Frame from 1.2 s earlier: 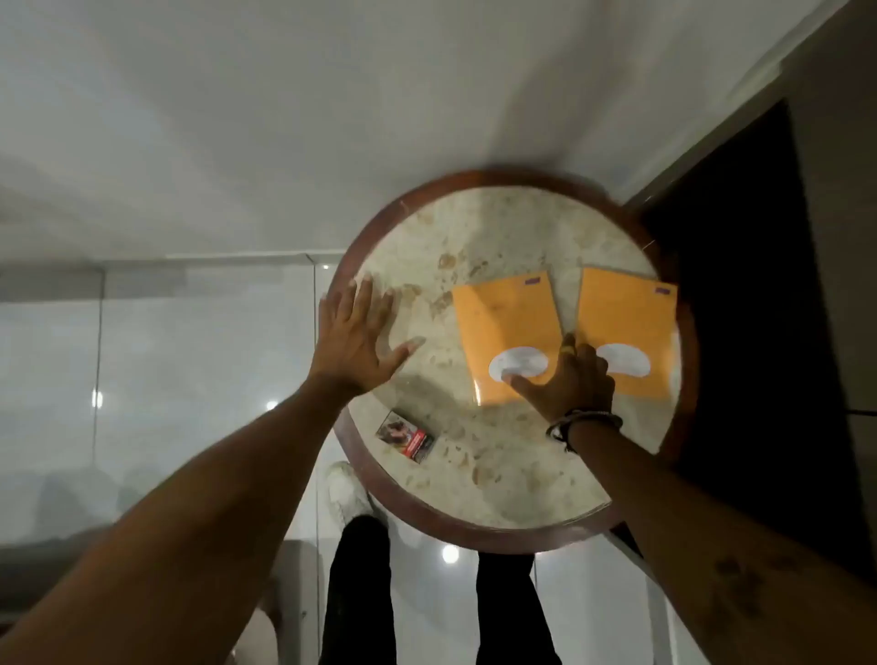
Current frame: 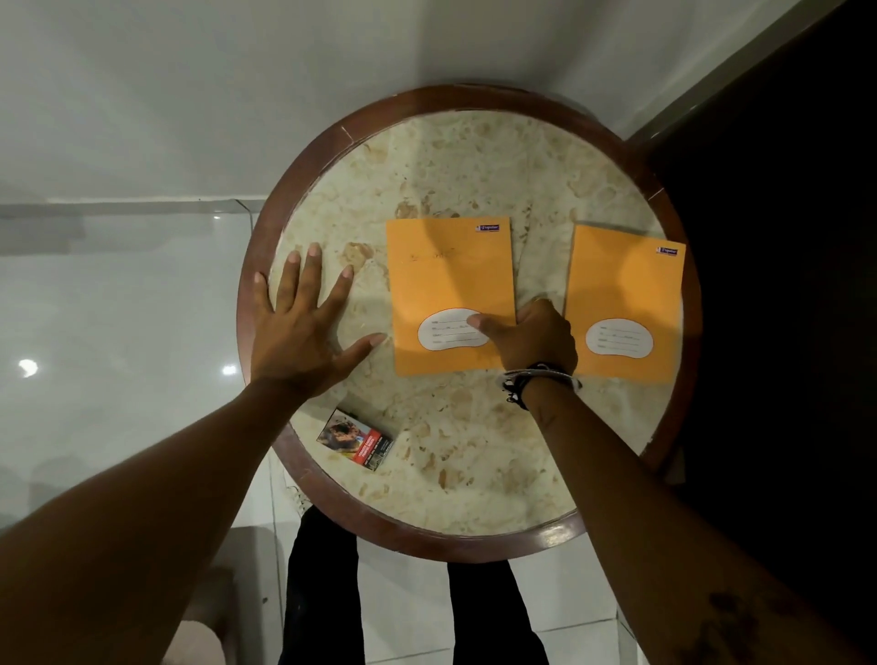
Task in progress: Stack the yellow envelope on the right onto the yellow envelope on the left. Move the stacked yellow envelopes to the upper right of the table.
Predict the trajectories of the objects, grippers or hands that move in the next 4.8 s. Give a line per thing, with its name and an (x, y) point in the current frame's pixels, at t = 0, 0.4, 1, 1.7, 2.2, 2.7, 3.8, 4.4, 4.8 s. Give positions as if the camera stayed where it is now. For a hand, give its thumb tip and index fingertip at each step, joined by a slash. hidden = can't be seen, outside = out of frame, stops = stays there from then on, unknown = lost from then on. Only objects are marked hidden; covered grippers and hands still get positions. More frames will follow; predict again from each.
yellow envelope with white label: (625, 303) (625, 303) (622, 286) (457, 291) (452, 294) (510, 251) (569, 204) (568, 209) (575, 206)
left hand: (376, 334)/(341, 265) (374, 335)/(340, 265) (375, 333)/(340, 265) (374, 332)/(339, 263) (386, 247)/(365, 262) (453, 229)/(446, 236) (547, 194)/(519, 212) (538, 194)/(495, 197) (374, 314)/(324, 248)

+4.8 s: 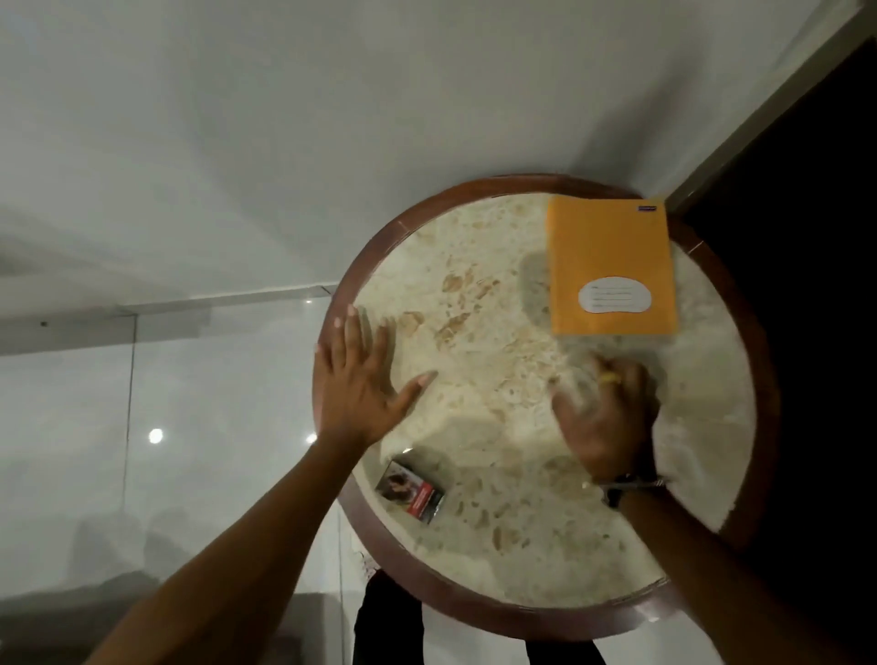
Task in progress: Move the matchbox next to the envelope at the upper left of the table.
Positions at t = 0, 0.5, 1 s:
small red and black matchbox: (410, 491) (410, 490) (484, 381)
left hand: (422, 372)/(381, 317) (418, 391)/(382, 336) (416, 389)/(380, 335)
right hand: (556, 388)/(593, 360) (395, 527)/(432, 475) (452, 402)/(488, 404)

